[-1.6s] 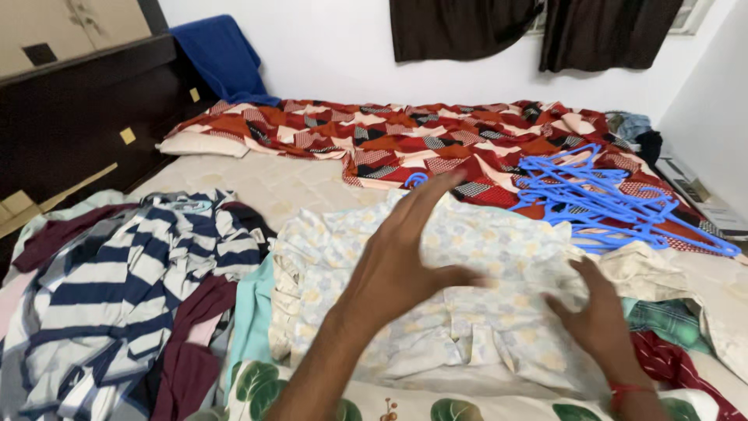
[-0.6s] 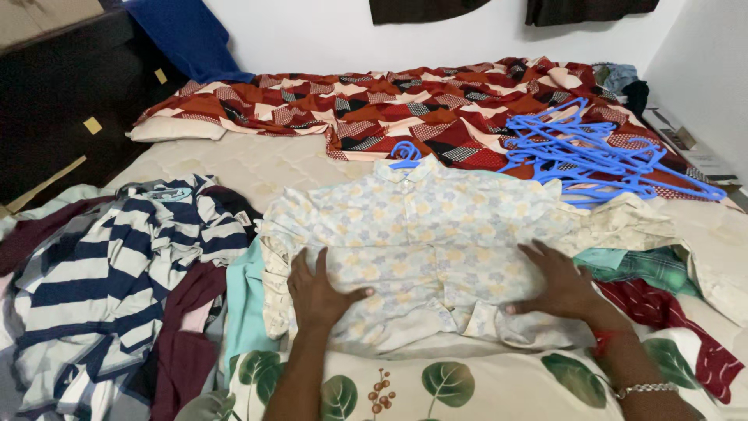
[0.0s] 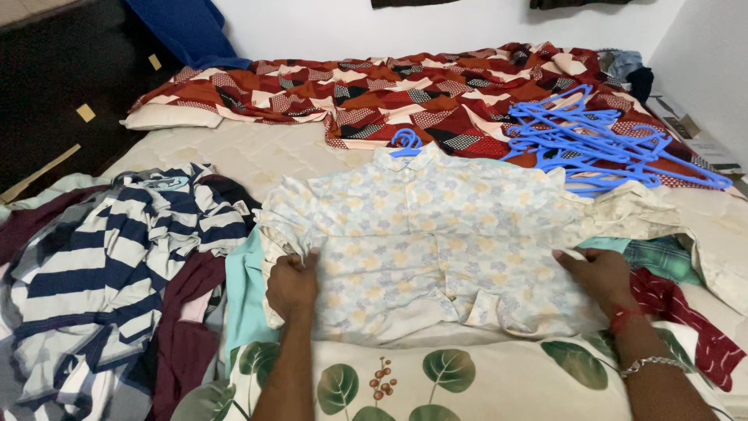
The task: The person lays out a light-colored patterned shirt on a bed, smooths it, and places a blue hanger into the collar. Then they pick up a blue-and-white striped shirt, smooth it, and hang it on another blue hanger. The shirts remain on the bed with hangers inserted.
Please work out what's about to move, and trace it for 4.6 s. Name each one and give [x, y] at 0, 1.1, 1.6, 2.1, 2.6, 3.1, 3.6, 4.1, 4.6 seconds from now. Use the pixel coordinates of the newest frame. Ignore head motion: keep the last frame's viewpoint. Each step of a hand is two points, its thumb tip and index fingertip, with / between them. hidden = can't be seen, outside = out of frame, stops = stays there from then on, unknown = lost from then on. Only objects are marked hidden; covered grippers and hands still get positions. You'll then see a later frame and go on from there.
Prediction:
left hand: [314, 257]/[299, 267] [295, 310]/[274, 294] [320, 263]/[283, 249] [285, 217]/[271, 209] [213, 238]/[253, 217] [215, 249]/[263, 194] [320, 274]/[280, 260] [313, 329]/[282, 297] [290, 320]/[272, 288]
right hand: [556, 255]/[571, 260] [581, 285]/[587, 281] [537, 248]/[557, 251] [572, 193]/[573, 187] [678, 196]/[606, 182] [701, 230]/[628, 199] [562, 255]/[570, 255] [572, 273]/[577, 281] [590, 305]/[601, 286]

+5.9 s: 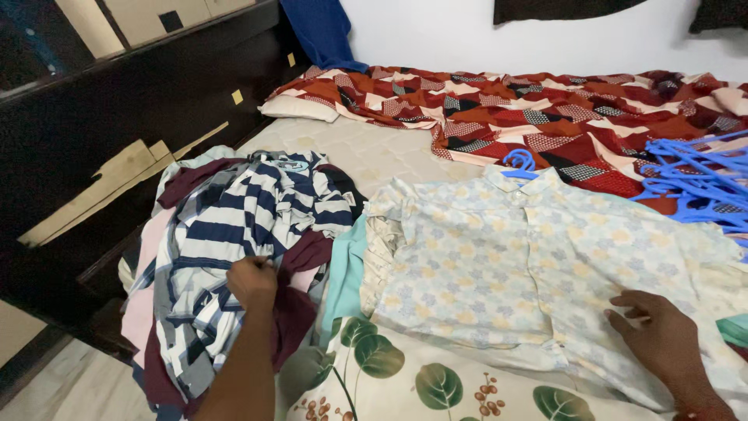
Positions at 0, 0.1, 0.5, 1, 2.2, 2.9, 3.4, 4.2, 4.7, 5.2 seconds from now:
navy and white striped shirt: [255, 228] [250, 227] [313, 201] [487, 287] [622, 337] [580, 325] [591, 331] [577, 344] [584, 337] [579, 334]
left hand: [270, 261]/[263, 258] [256, 245]/[251, 247] [389, 133]/[385, 141] [646, 351]/[630, 318] [501, 295]/[507, 275] [484, 296]/[470, 279] [509, 304]/[506, 271] [518, 312]/[508, 301] [486, 266]/[479, 263] [488, 267]/[479, 266]
right hand: [611, 317]/[619, 301] [611, 320]/[620, 306] [611, 302]/[617, 293] [595, 321]/[580, 305] outside [673, 322]/[678, 311] [696, 349]/[693, 316] [635, 347]/[665, 356] [677, 321]/[690, 311] [677, 319]/[679, 305]

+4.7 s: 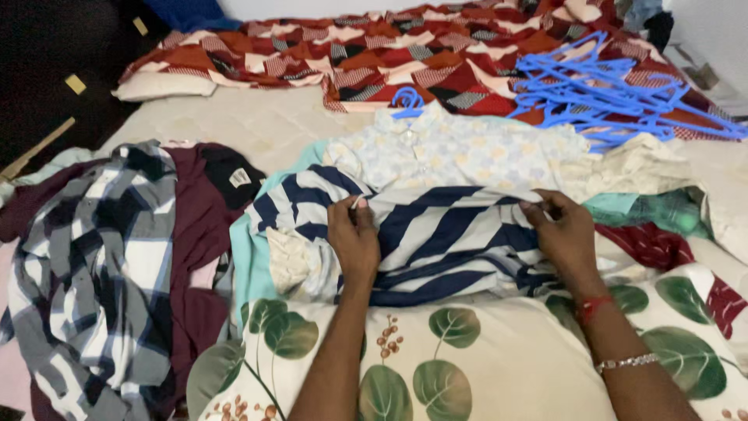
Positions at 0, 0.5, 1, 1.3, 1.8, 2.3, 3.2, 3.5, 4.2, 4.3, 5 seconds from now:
navy and white striped shirt: [432, 240] [426, 240] [428, 237] [435, 237] [440, 245] [467, 220] [464, 263] [461, 266] [475, 215] [475, 221] [453, 251]
left hand: [363, 201]/[358, 200] [363, 202]/[357, 203] [363, 198]/[355, 202] [384, 205]/[363, 191] [400, 232]/[394, 206] [375, 208]/[385, 181] [430, 266]/[414, 242] [422, 262]/[399, 249] [365, 187]/[356, 186] [370, 188]/[361, 189] [428, 224]/[409, 199]
right hand: [524, 206]/[534, 195] [525, 205]/[526, 192] [526, 201]/[528, 190] [527, 200]/[526, 188] [524, 219]/[535, 212] [666, 166]/[671, 163] [524, 229]/[522, 213] [532, 246]/[539, 233] [676, 183]/[668, 188] [683, 186]/[669, 190] [505, 216]/[507, 211]

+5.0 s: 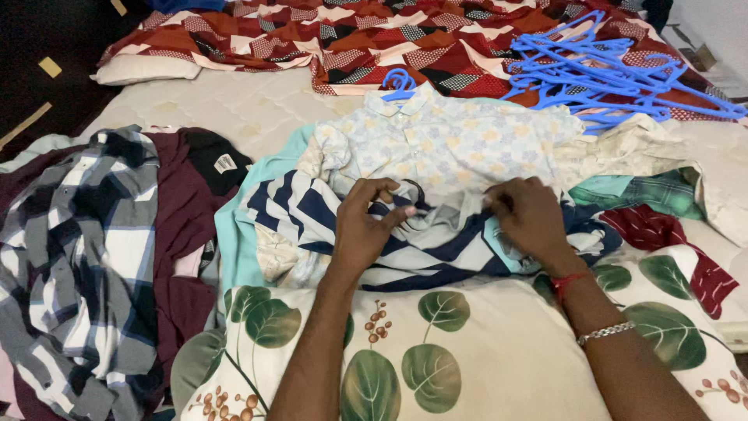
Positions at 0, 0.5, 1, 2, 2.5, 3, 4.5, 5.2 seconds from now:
navy and white striped shirt: [438, 240] [454, 227] [442, 223] [438, 216] [425, 210] [449, 235] [438, 195] [440, 178]
left hand: [412, 212]/[393, 187] [355, 219]/[357, 191] [322, 184]/[313, 170] [291, 177]/[280, 175] [237, 190]/[140, 184] [325, 212]/[323, 195] [343, 234]/[317, 221] [322, 180]/[310, 153]
right hand: [491, 203]/[493, 199] [640, 149]/[641, 156] [591, 159]/[599, 149] [581, 174]/[578, 171] [700, 153]/[705, 137] [591, 179]/[594, 173] [542, 209]/[561, 219] [611, 150]/[605, 126]

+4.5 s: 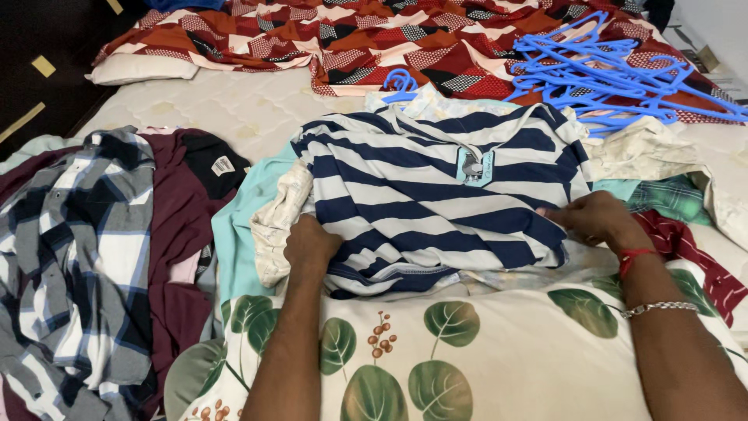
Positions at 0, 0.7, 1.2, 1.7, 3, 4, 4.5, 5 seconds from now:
navy and white striped shirt: [438, 199] [441, 182] [439, 185] [450, 189] [448, 207] [439, 202] stops
left hand: [341, 239]/[315, 225] [320, 185]/[307, 156] [334, 198]/[325, 210] [287, 174]/[261, 158] [315, 234]/[286, 208] [369, 198]/[344, 163] [358, 219]/[342, 189] [366, 214]/[351, 186]
right hand: [545, 214]/[564, 224] [619, 156]/[612, 130] [544, 193]/[554, 211] [615, 158]/[601, 132] [584, 216]/[603, 196] [581, 138]/[591, 128] [563, 130]/[584, 101] [555, 145]/[560, 129]

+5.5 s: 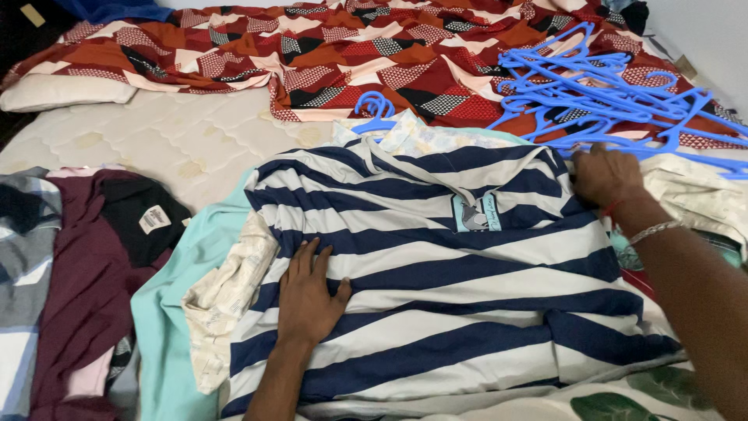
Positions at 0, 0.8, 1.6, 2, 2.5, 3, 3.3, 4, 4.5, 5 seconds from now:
navy and white striped shirt: [435, 267] [435, 267] [435, 267] [435, 267] [435, 267] [435, 267] [435, 267] [434, 286] [422, 295] [426, 292]
blue plastic hanger: [649, 143] [618, 116] [481, 270] [470, 275] [444, 262] [475, 211] [515, 187] [495, 198] [490, 206] [467, 210]
left hand: [346, 282]/[326, 248] [341, 299]/[324, 264] [270, 288]/[227, 267] [253, 283]/[241, 273] [277, 280]/[251, 272] [242, 269]/[239, 266] [266, 285]/[262, 282] [254, 284]/[245, 300] [171, 323]/[167, 332] [236, 288]/[235, 280]
right hand: [574, 177]/[581, 163] [665, 151]/[669, 143] [479, 309]/[485, 293] [479, 301]/[485, 275] [536, 289]/[552, 267] [574, 253]/[586, 244] [597, 247]/[614, 241] [595, 253]/[608, 249] [586, 247]/[599, 246] [553, 241]/[553, 246]

